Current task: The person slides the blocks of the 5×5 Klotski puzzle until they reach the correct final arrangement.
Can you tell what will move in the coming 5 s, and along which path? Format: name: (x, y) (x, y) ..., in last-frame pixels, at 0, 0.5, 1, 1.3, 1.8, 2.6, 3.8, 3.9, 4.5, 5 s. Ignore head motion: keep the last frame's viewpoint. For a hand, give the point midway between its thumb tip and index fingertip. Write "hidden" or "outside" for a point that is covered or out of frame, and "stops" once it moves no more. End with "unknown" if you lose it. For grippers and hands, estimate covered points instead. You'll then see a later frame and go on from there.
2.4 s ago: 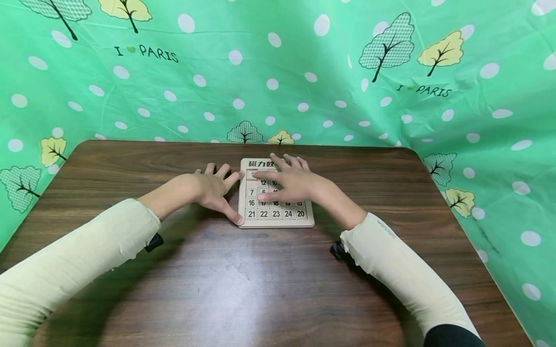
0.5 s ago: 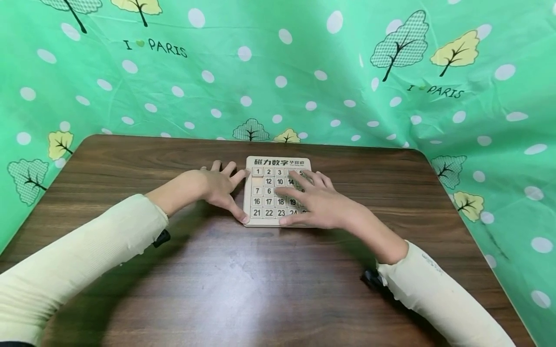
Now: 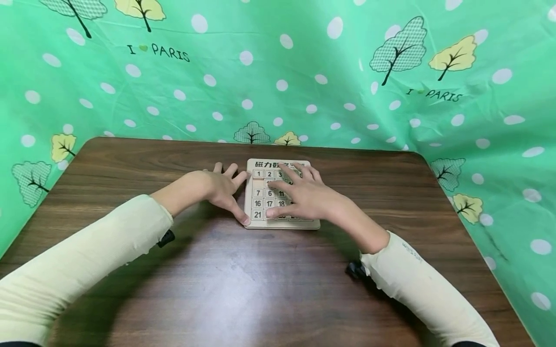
number 12 tile: (269, 183) (259, 183) (259, 183) (259, 183) (259, 183) (259, 183) (259, 193) stops
number 6 tile: (270, 194) (270, 194) (270, 194) (270, 193) (270, 184) (270, 183) (270, 183) (270, 183) (265, 183) (259, 183)
number 7 tile: (258, 193) (258, 193) (258, 193) (258, 193) (258, 193) (265, 194) hidden hidden (270, 193) (270, 193)

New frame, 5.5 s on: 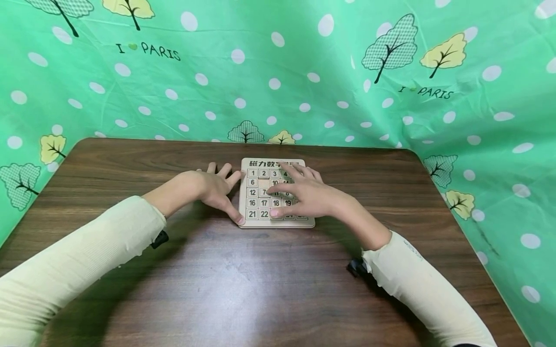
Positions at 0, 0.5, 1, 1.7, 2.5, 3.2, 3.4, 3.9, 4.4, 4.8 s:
number 7 tile: (264, 193) (264, 190) (264, 182) stops
number 11 tile: (276, 193) (276, 193) (276, 193) (273, 192) (264, 192) stops
number 8 tile: (287, 193) (287, 193) (287, 193) (287, 193) (287, 193) (276, 193) stops
right hand: (277, 204) (276, 200) (274, 193) (283, 206) (292, 199) (287, 204) (292, 196) (295, 198) (296, 206) (287, 196)

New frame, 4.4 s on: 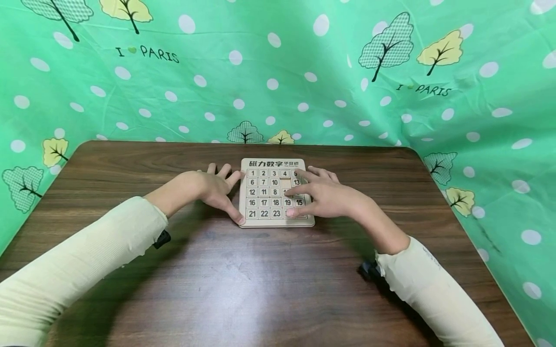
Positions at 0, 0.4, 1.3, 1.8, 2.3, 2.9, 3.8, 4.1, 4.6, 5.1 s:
number 9 tile: (298, 192) (298, 192) (298, 192) (298, 192) (298, 192) (296, 192) (293, 192) (286, 192) stops
right hand: (295, 205) (286, 195) (292, 199) (284, 199) (293, 199) (288, 205) (309, 203) (303, 204) (310, 194) (310, 202)

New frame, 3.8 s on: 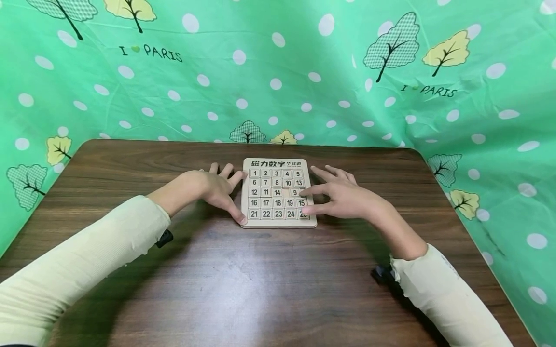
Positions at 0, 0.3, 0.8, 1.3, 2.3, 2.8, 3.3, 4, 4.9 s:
number 10 tile: (288, 183) (288, 183) (288, 183) (288, 183) (293, 183) (300, 183) stops
number 9 tile: (295, 193) (289, 192) (289, 192) (289, 192) (289, 192) (289, 192) (290, 194) (288, 182) (288, 183)
right hand: (311, 204) (305, 204) (312, 194) (312, 203) (306, 192) (313, 193) (306, 207) (301, 196) (299, 205)

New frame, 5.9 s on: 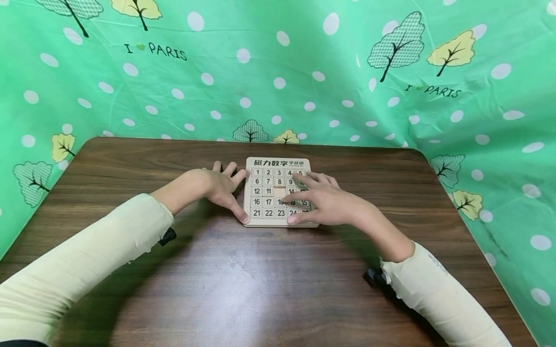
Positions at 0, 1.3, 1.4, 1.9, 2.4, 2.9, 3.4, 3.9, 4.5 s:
number 17 tile: (268, 201) (274, 201) (278, 201) stops
number 16 tile: (257, 201) (257, 201) (257, 201) (257, 201) (259, 201) (269, 202) stops
right hand: (295, 212) (289, 213) (292, 213) (286, 214) (274, 215) (283, 212) (271, 207) unknown

